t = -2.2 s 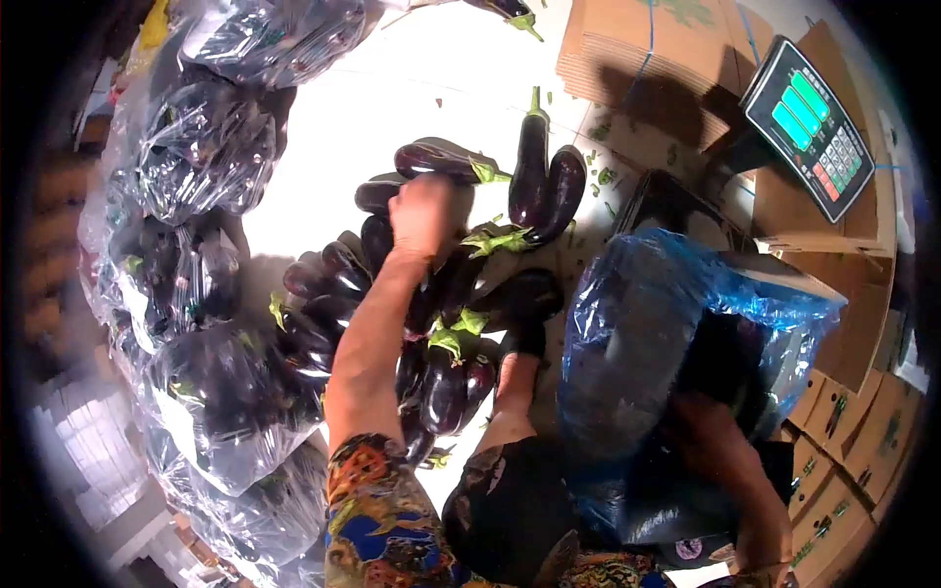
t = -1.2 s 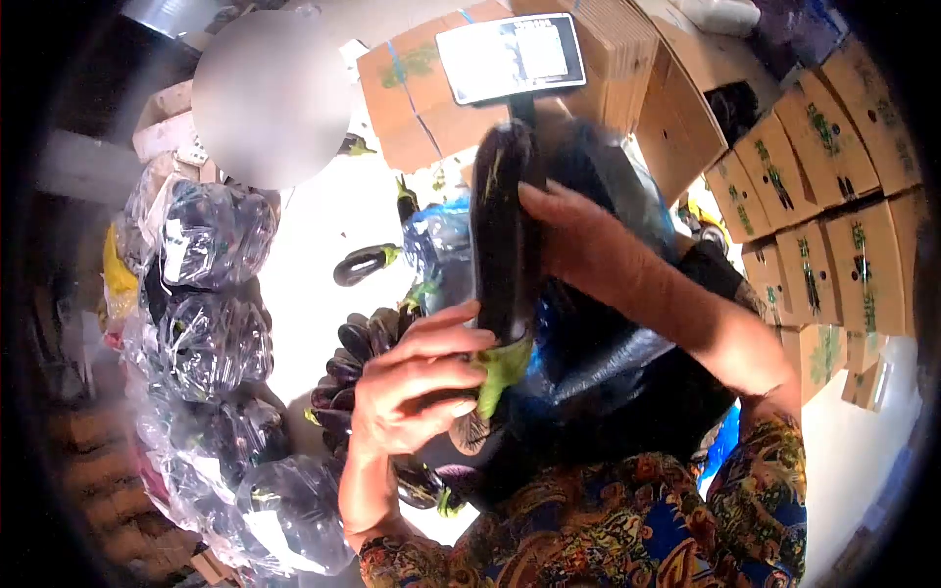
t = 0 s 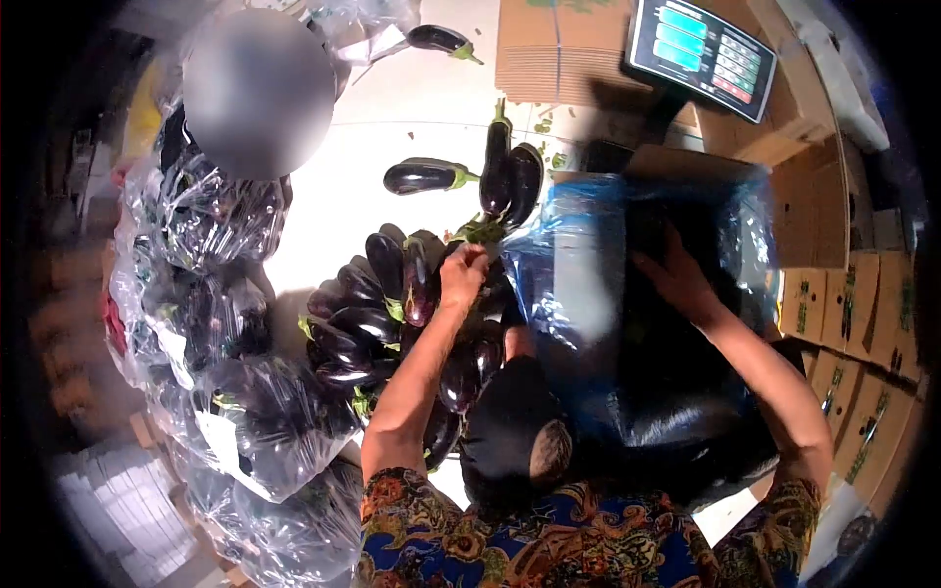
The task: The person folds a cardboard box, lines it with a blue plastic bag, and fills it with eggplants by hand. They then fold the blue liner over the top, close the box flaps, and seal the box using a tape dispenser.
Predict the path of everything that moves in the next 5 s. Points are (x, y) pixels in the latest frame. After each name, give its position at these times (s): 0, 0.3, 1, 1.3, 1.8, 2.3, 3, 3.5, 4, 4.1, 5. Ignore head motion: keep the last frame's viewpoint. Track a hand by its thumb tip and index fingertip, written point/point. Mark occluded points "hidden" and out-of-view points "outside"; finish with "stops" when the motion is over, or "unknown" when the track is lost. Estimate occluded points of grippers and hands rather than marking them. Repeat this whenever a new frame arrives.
long purple eggplant: (497, 166) (493, 158) (544, 186) (785, 353) (701, 304) (686, 277) stops
blue plastic liner bag: (640, 301) (640, 301) (640, 301) (640, 301) (649, 298) (651, 295) (691, 289) (638, 285) (633, 279) stops
left hand: (485, 255)/(485, 253) (501, 189)/(477, 181) (484, 271)/(532, 222) (673, 353)/(682, 313) (622, 300)/(621, 279) (605, 302)/(612, 279) (668, 300)/(679, 270) (606, 171)/(598, 174) (635, 132)/(618, 142) (651, 176)/(637, 181) (675, 410)/(693, 393)
right hand: (637, 260)/(661, 217) (658, 289)/(667, 243) (690, 314)/(670, 247) (797, 341)/(772, 291) (707, 290)/(722, 276) (705, 314)/(720, 276) (797, 318)/(806, 284) (792, 310)/(797, 279) (755, 201)/(765, 179) (756, 194)/(759, 187) (714, 367)/(702, 347)

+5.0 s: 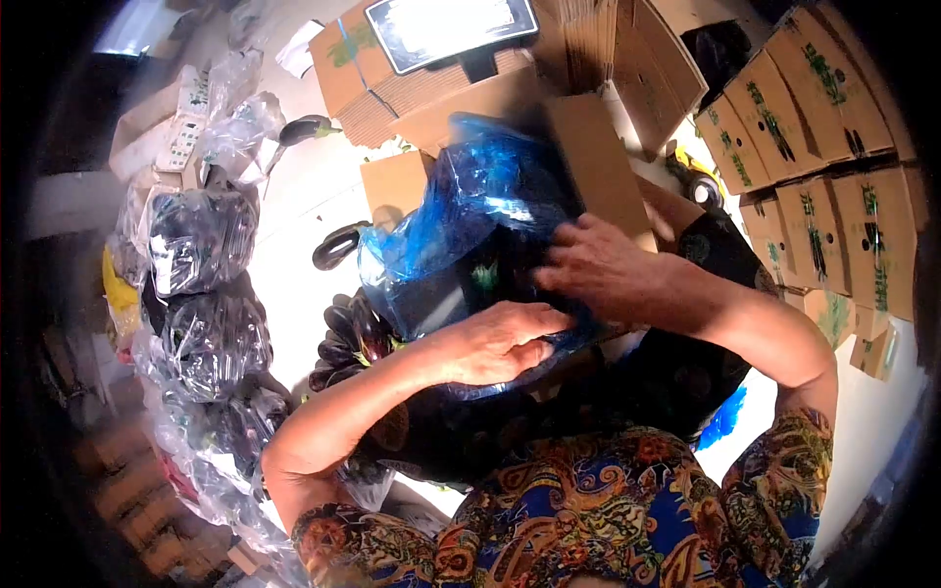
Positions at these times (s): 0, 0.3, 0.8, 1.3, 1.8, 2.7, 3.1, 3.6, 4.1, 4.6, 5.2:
blue plastic liner bag: (478, 243) (498, 239) (507, 242) (513, 241) (516, 240) (513, 246) (513, 238) (495, 253) (501, 243) (505, 196) (516, 221)
left hand: (544, 343)/(563, 318) (477, 240)/(488, 221) (510, 158)/(497, 167) (500, 154)/(498, 149) (500, 160)/(501, 165) (477, 162)/(467, 142) (404, 199)/(360, 158) (429, 264)/(424, 240) (444, 273)/(443, 270) (561, 208)/(558, 211) (419, 192)/(430, 166)
right hand: (584, 281)/(553, 270) (649, 217)/(643, 206) (636, 297)/(633, 289) (603, 295)/(598, 290) (614, 305)/(615, 302) (629, 320)/(622, 314) (606, 174)/(598, 160) (603, 184)/(597, 171) (607, 152)/(599, 147) (541, 218)/(538, 186) (569, 174)/(583, 137)

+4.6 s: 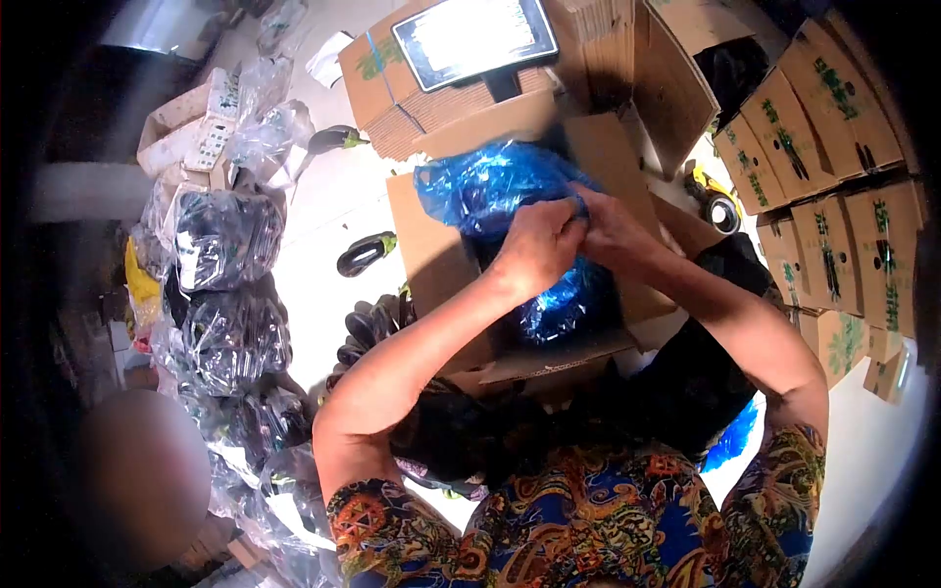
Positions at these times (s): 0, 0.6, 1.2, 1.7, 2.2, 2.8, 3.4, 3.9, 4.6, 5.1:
blue plastic liner bag: (522, 213) (532, 236) (521, 228) (527, 225) (536, 249) (532, 203) (529, 235) (513, 232) (521, 252) (521, 252)
left hand: (574, 227)/(572, 229) (442, 206)/(452, 182) (446, 246)/(453, 219) (471, 258)/(473, 241) (575, 192)/(571, 155) (510, 215)/(519, 191) (500, 225)/(517, 202) (477, 165)/(484, 148) (508, 227)/(506, 192) (536, 287)/(518, 195)
right hand: (556, 236)/(553, 205) (581, 194)/(597, 158) (559, 222)/(557, 209) (540, 199)/(541, 189) (496, 202)/(494, 202) (508, 257)/(498, 240) (507, 168)/(502, 158) (521, 217)/(503, 197) (570, 365)/(559, 337) (572, 257)/(562, 210)

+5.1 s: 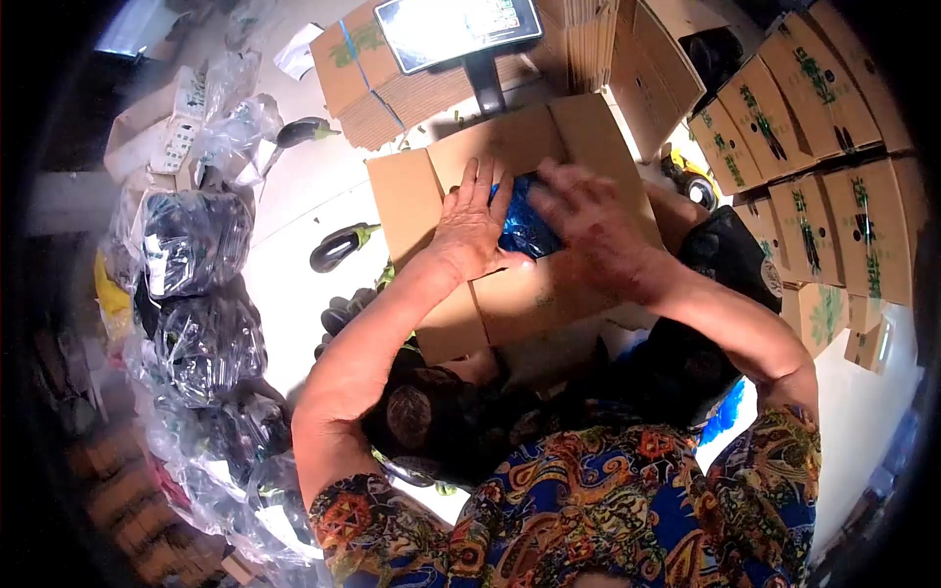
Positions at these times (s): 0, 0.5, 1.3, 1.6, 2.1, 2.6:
brown cardboard box: (518, 232) (502, 239) (519, 226) (524, 227) (533, 226) (531, 219)
left hand: (527, 268)/(506, 174) (523, 259)/(510, 173) (484, 154)/(479, 117) (517, 170)/(500, 128) (504, 140)/(494, 116) (502, 126)/(491, 121)
right hand: (566, 233)/(557, 185) (548, 230)/(546, 191) (538, 227)/(530, 186) (547, 227)/(528, 187) (669, 206)/(670, 189) (696, 198)/(705, 175)

